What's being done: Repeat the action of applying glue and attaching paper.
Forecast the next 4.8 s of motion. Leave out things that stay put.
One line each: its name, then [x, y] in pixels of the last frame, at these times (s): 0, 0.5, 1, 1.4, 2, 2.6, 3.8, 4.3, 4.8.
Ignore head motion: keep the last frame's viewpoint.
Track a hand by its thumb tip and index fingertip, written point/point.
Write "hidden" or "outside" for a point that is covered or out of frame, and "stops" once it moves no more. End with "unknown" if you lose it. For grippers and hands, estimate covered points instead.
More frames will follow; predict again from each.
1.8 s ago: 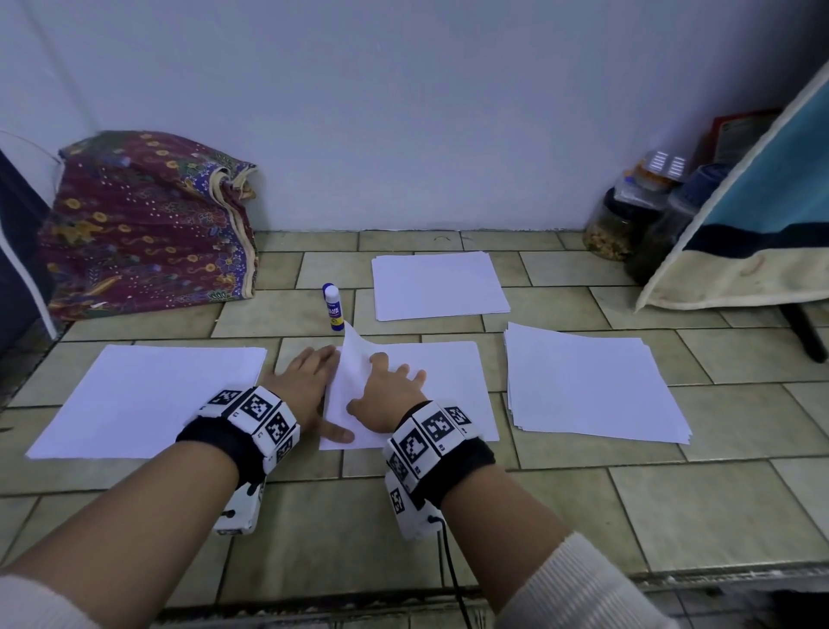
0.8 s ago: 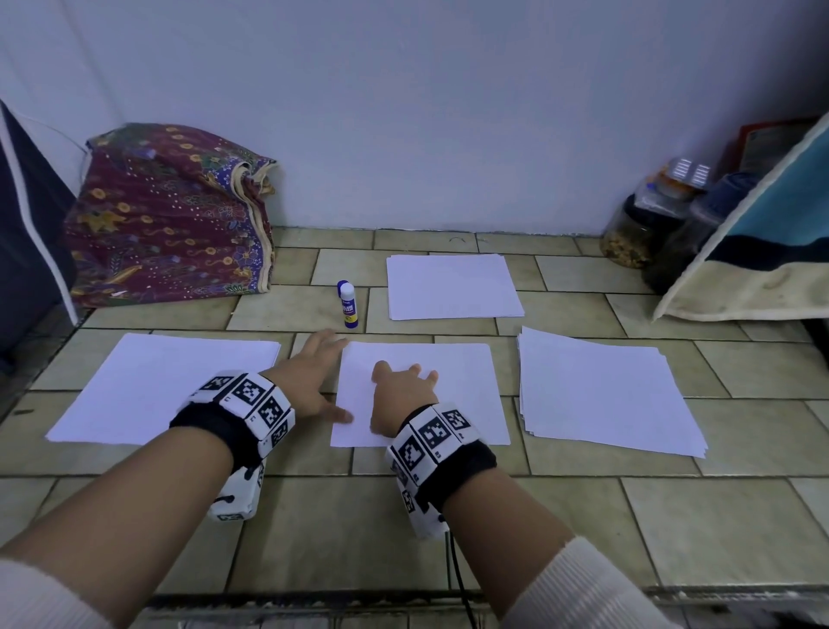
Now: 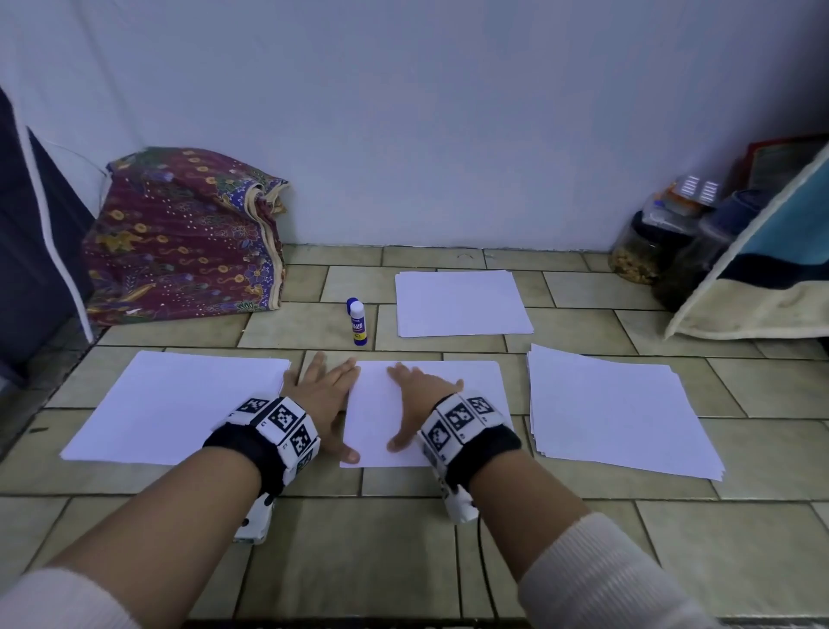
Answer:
white glued double paper sheet: [427, 412] [427, 412] [405, 455] [413, 440] [421, 439] [427, 443] [411, 408] [407, 409] [404, 409]
left hand: [353, 460]/[356, 364] [356, 456]/[356, 366] [406, 417]/[402, 392] [387, 429]/[365, 358] [388, 428]/[362, 361] [366, 451]/[363, 398] [385, 440]/[342, 364] [332, 399]/[345, 363] [345, 428]/[343, 366]
right hand: [390, 447]/[393, 361] [457, 432]/[488, 365] [431, 422]/[430, 391] [394, 439]/[394, 374] [422, 410]/[444, 363] [389, 443]/[398, 406] [461, 404]/[451, 368] [465, 402]/[465, 366] [460, 450]/[461, 364]

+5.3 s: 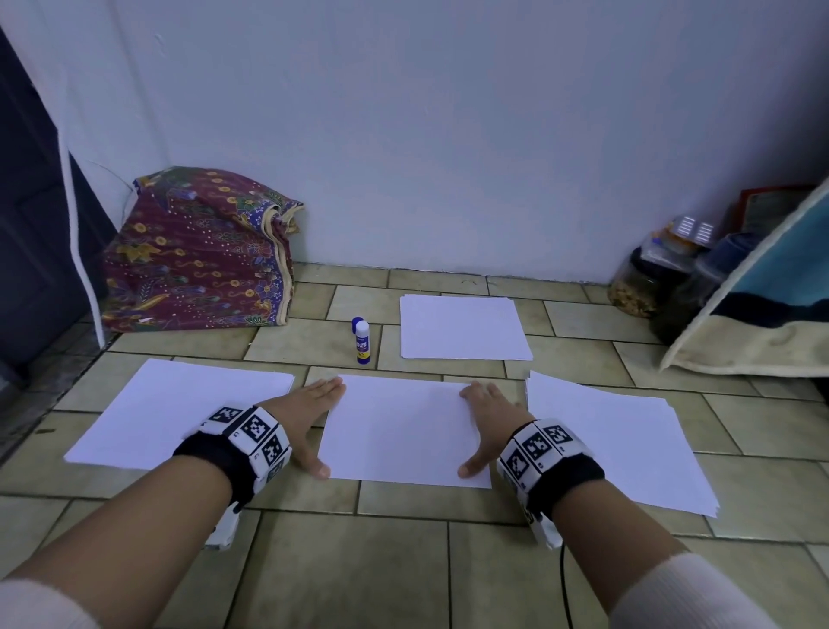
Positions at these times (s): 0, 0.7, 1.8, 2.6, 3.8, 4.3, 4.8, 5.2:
white glued double paper sheet: [407, 431] [406, 428] [481, 310] [467, 325] stops
left hand: [329, 474]/[342, 380] [330, 472]/[339, 375] [330, 478]/[338, 374] [325, 459]/[334, 380] [339, 471]/[342, 377] [250, 446]/[222, 393] [255, 453]/[230, 387] [226, 408]/[219, 389]
right hand: [459, 471]/[463, 391] [453, 417]/[474, 363] [524, 343]/[515, 316] [505, 351]/[501, 338] [488, 506]/[538, 402] stops

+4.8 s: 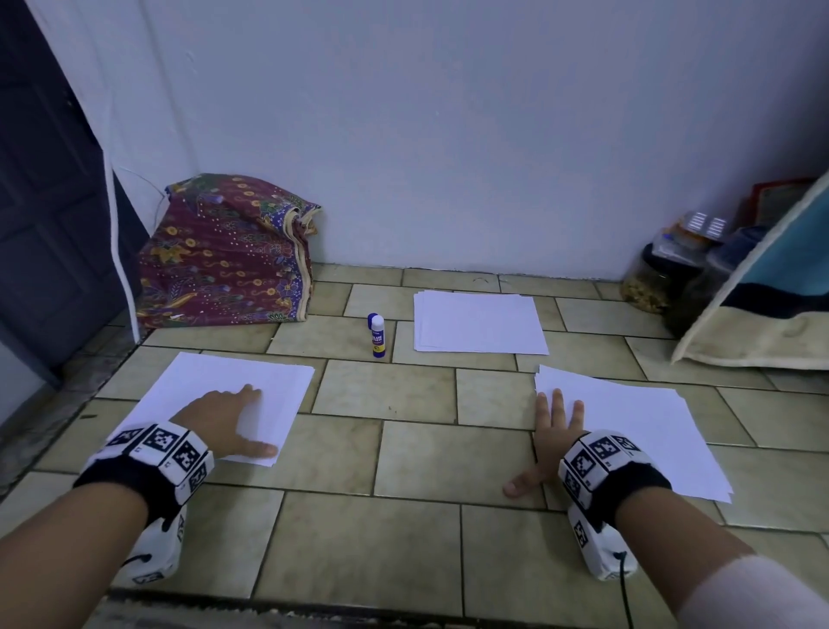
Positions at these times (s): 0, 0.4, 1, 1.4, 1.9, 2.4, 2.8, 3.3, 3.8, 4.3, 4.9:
glue stick: [378, 336] [378, 336] [378, 336] [378, 336] [378, 336] [422, 329] [473, 346] [437, 350] [444, 361] [487, 402] [485, 355]
white paper sheet: [214, 406] [211, 406] [371, 421] [377, 424] [378, 426] [379, 424] [398, 433] [402, 437] [402, 436] [402, 434] [428, 448]
left hand: [277, 439]/[254, 378] [251, 397]/[244, 380] [444, 463]/[406, 428] [381, 454]/[411, 404] [382, 458]/[406, 398] [386, 455]/[406, 395] [411, 442]/[403, 393] [425, 424]/[414, 363] [425, 424]/[415, 361] [424, 424]/[410, 362] [434, 433]/[425, 385]
right hand: [501, 488]/[549, 393] [502, 488]/[549, 394] [502, 482]/[544, 391] [499, 403]/[547, 388] [385, 341]/[392, 323] [413, 326]/[413, 328] [466, 354]/[467, 342] [446, 349]/[435, 345] [451, 358]/[441, 356] [498, 402]/[488, 402] [480, 356]/[482, 349]

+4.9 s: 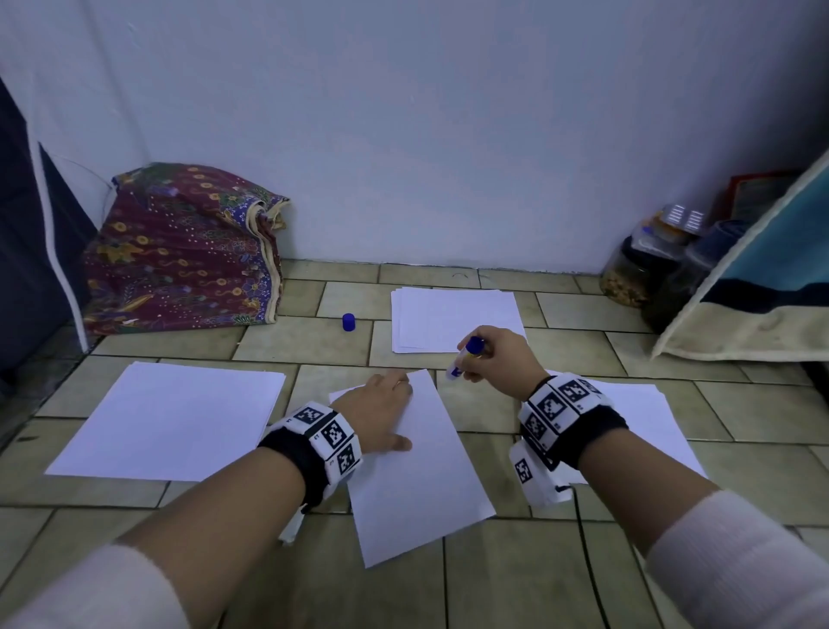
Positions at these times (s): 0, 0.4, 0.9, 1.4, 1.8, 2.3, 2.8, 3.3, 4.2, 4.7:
glue stick: [466, 358] [429, 350] [425, 374] [471, 437] [503, 440] [468, 364] [425, 361] [452, 400] [477, 368] [414, 355]
white paper sheet: [408, 458] [413, 448] [409, 450] [413, 452] [409, 454] [384, 450] [389, 447] [385, 448] [387, 457] [410, 454]
left hand: [414, 441]/[404, 390] [412, 446]/[400, 384] [411, 448]/[397, 384] [410, 449]/[398, 379] [408, 453]/[380, 383] [411, 438]/[409, 392] [411, 435]/[400, 387] [413, 435]/[402, 387] [402, 426]/[436, 412] [404, 429]/[382, 386]
right hand: [461, 359]/[463, 351] [428, 347]/[424, 340] [430, 372]/[420, 366] [470, 436]/[459, 429] [503, 440]/[495, 433] [464, 361]/[465, 357] [429, 360]/[423, 354] [452, 401]/[445, 392] [472, 359]/[478, 354] [410, 356]/[410, 349]

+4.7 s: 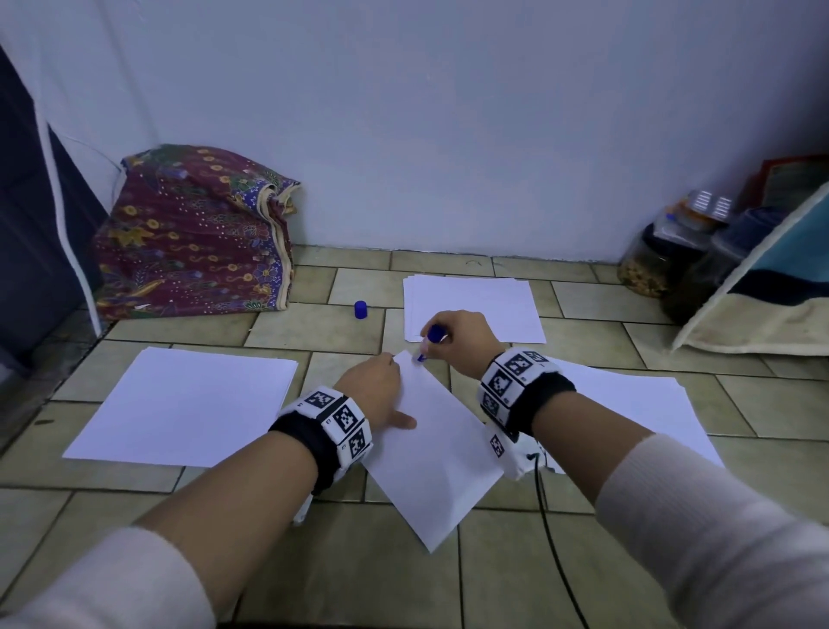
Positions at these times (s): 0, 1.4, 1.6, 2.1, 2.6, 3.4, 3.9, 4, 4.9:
glue stick: [429, 344] [502, 430] [521, 445] [482, 347] [390, 328] [368, 327] stops
white paper sheet: [422, 444] [440, 458] [437, 456] [436, 443] [422, 421] stops
white paper sheet: [631, 409] [631, 409] [631, 409] [631, 409] [631, 409] [631, 409] [627, 423] [628, 422] [470, 401]
left hand: [417, 419]/[395, 375] [417, 414]/[392, 376] [372, 391]/[387, 373] [391, 449]/[368, 381] [367, 435]/[356, 368] [376, 444]/[359, 372] [362, 441]/[359, 368] [362, 442]/[358, 368] [382, 466]/[359, 373]
right hand: [424, 345]/[424, 338] [504, 432]/[488, 422] [521, 447]/[504, 436] [478, 338]/[468, 343] [385, 339]/[391, 320] [393, 339]/[401, 314] [553, 458]/[589, 382] [553, 457]/[587, 383] [403, 383]/[428, 361]

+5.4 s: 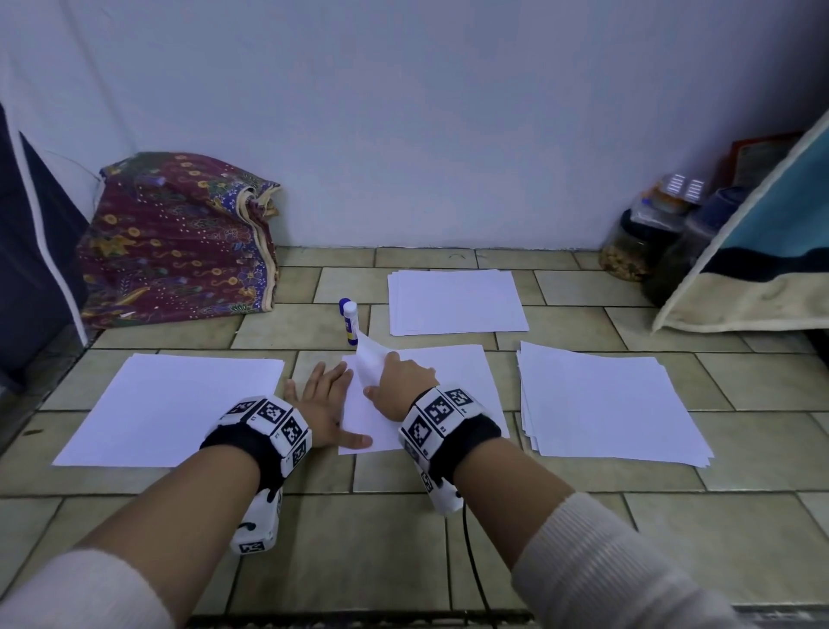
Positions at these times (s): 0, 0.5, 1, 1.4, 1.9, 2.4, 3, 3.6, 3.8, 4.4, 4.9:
white paper sheet: [431, 392] [431, 393] [432, 393] [432, 393] [422, 394] [421, 395] [420, 398] [418, 398] [418, 398] [414, 409] [395, 449]
left hand: [373, 442]/[348, 369] [372, 442]/[347, 369] [370, 443]/[347, 369] [370, 443]/[346, 370] [373, 445]/[334, 362] [368, 442]/[332, 363] [365, 407]/[335, 358] [370, 433]/[349, 365] [369, 433]/[348, 364] [383, 399]/[366, 364] [374, 419]/[384, 395]
right hand: [369, 382]/[395, 362] [364, 386]/[390, 367] [366, 387]/[392, 367] [365, 387]/[394, 366] [360, 404]/[384, 385] [349, 399]/[384, 388] [382, 420]/[388, 378] [380, 425]/[368, 362] [406, 422]/[416, 352] [422, 424]/[456, 369] [387, 444]/[407, 386]

